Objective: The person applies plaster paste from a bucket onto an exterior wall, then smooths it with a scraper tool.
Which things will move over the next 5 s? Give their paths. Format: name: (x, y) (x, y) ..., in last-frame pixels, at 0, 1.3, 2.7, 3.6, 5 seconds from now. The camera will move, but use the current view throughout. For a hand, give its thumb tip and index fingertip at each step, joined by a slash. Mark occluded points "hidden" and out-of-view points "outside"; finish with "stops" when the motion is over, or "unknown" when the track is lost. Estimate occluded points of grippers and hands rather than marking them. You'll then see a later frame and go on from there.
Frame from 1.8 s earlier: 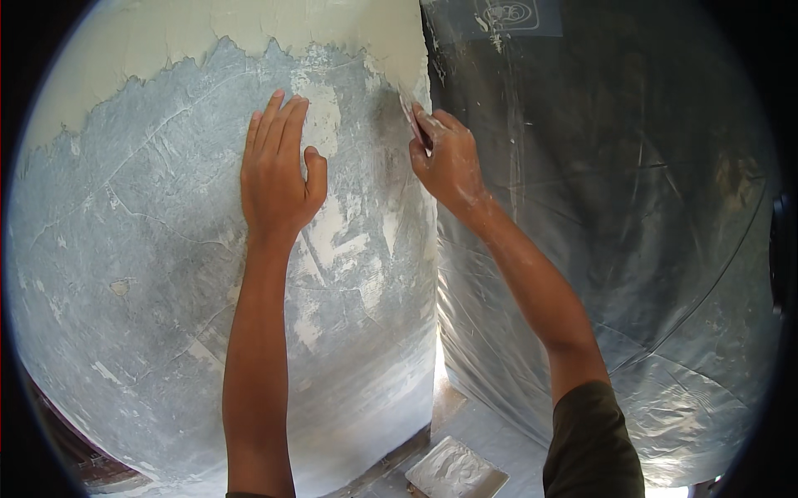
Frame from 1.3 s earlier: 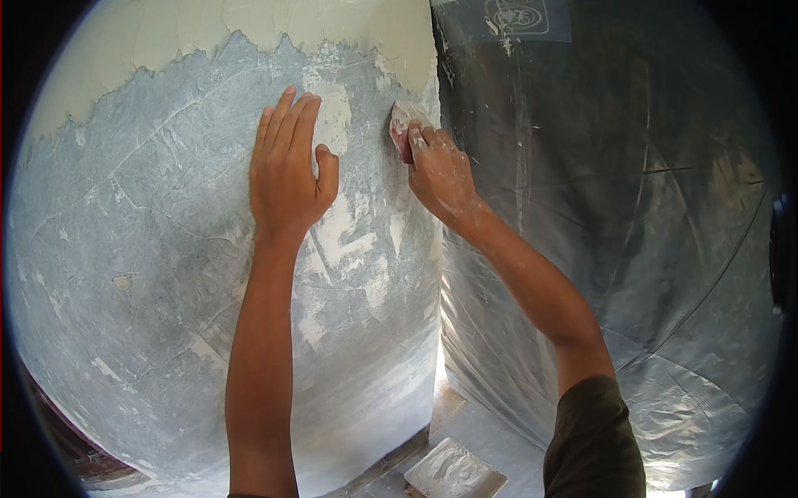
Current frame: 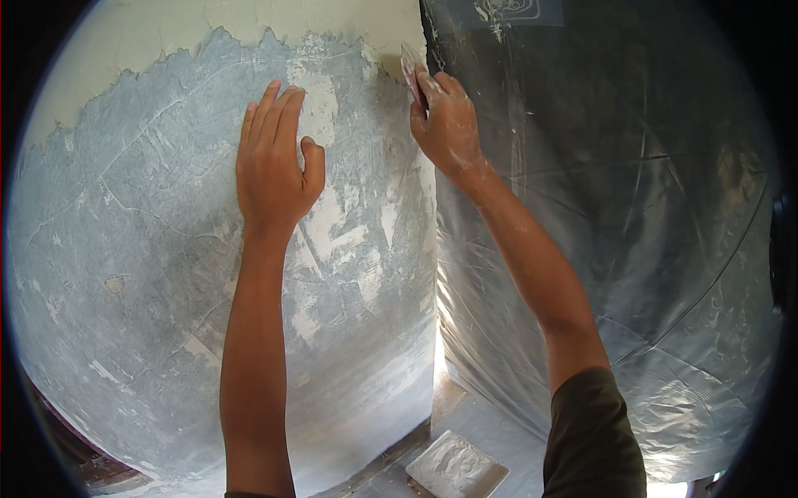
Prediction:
pink plaster scraper: (413, 75) (390, 105) (417, 37) (401, 127) (409, 56)
right hand: (416, 106)/(414, 73) (399, 129)/(398, 105) (420, 63)/(419, 47) (408, 157)/(407, 130) (421, 81)/(420, 66)

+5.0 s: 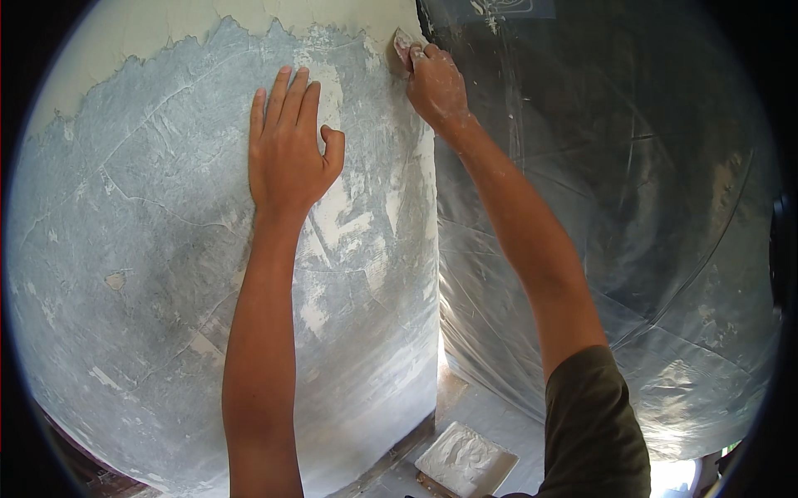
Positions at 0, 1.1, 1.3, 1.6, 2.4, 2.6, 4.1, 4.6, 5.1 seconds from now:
pink plaster scraper: (405, 49) (494, 399) (503, 432) (496, 471) (466, 454) (464, 449) (463, 454) (463, 456) (414, 462)
right hand: (417, 72)/(415, 58) (500, 405)/(494, 397) (506, 437)/(501, 430) (500, 472)/(497, 467) (467, 454)/(468, 452) (465, 450)/(464, 448) (464, 458)/(462, 454) (466, 458)/(462, 450) (421, 470)/(416, 457)

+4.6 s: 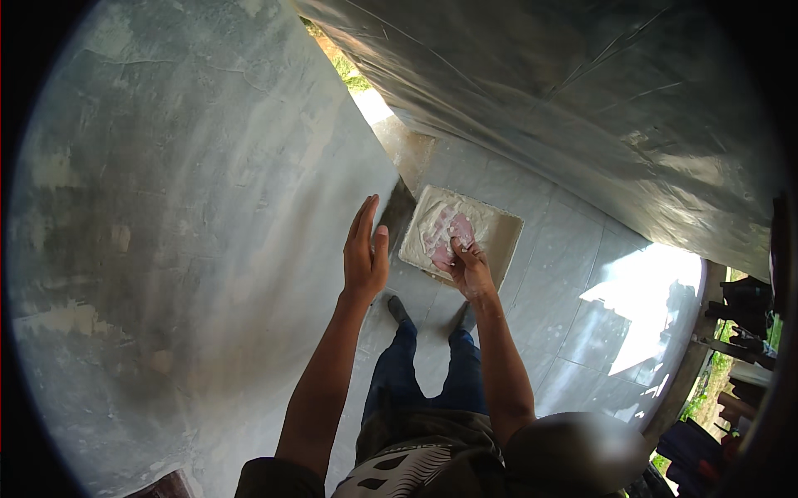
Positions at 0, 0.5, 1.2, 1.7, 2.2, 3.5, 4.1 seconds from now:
pink plaster scraper: (450, 238) (366, 282) (189, 437) (105, 486) hidden hidden hidden
left hand: (381, 227)/(374, 199) (245, 343)/(218, 295) unknown
right hand: (455, 240)/(446, 228) (380, 294)/(367, 271) (200, 450)/(183, 426) outside/(98, 476) unknown

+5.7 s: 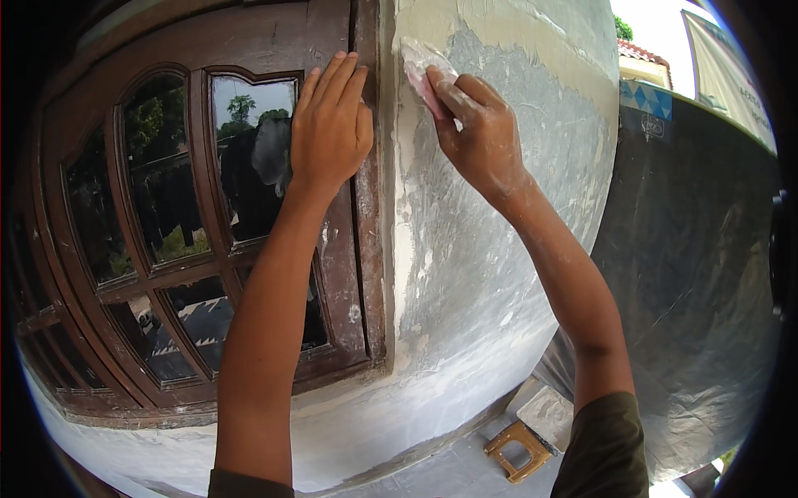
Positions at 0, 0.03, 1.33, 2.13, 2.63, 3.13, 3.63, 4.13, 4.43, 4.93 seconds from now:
pink plaster scraper: (428, 75) (436, 54) (412, 55) (447, 64) (440, 89) (432, 115) (421, 124) (434, 95) (469, 16) (466, 41)
right hand: (438, 102)/(432, 71) (443, 86)/(438, 56) (430, 83)/(423, 55) (453, 93)/(448, 62) (447, 121)/(440, 88) (438, 147)/(431, 114) (436, 158)/(419, 120) (442, 127)/(434, 94) (476, 35)/(474, 10) (473, 68)/(468, 36)

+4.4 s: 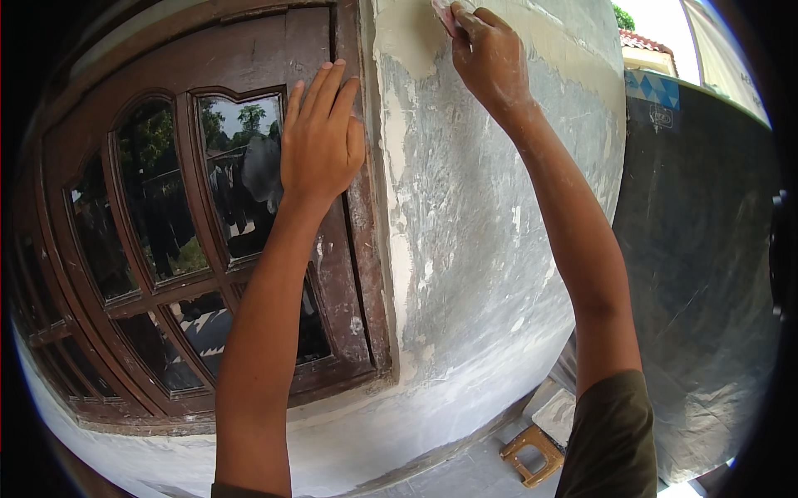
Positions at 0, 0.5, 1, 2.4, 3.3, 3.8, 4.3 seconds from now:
pink plaster scraper: (446, 12) (445, 39) (452, 64) (408, 137) (406, 55) (416, 53) (432, 43)
right hand: (456, 32)/(451, 6) (455, 67)/(446, 34) (462, 94)/(453, 61) (423, 164)/(406, 129) (419, 76)/(409, 47) (431, 78)/(422, 52) (445, 66)/(437, 38)

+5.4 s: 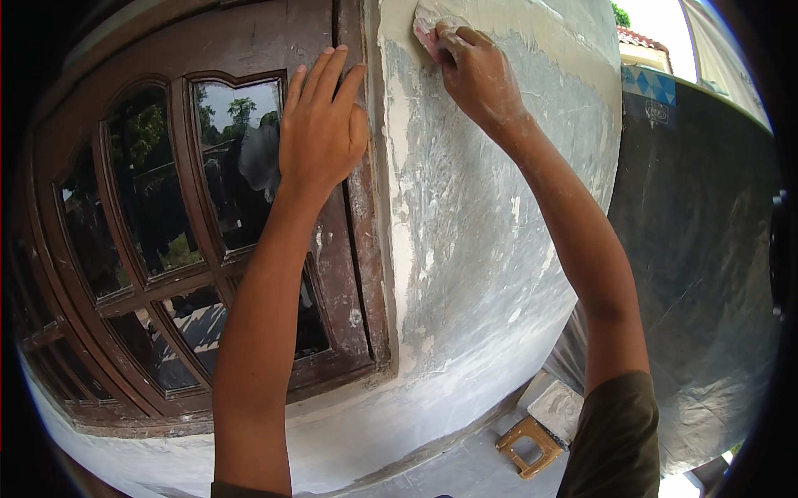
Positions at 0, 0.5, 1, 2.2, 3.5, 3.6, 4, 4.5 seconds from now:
pink plaster scraper: (434, 31) (423, 20) (492, 216) (595, 374) (527, 440) (531, 437) (534, 445) (563, 441)
left hand: (346, 101)/(358, 67) (346, 102)/(356, 67) (335, 97)/(350, 63) (575, 336)/(579, 322) (529, 413)/(533, 409) stops
right hand: (450, 57)/(443, 42) (438, 48)/(430, 21) (493, 244)/(485, 221) (598, 373)/(593, 373) (527, 444)/(529, 440) (528, 441)/(530, 440) (533, 446)/(530, 447) (566, 445)/(564, 445)

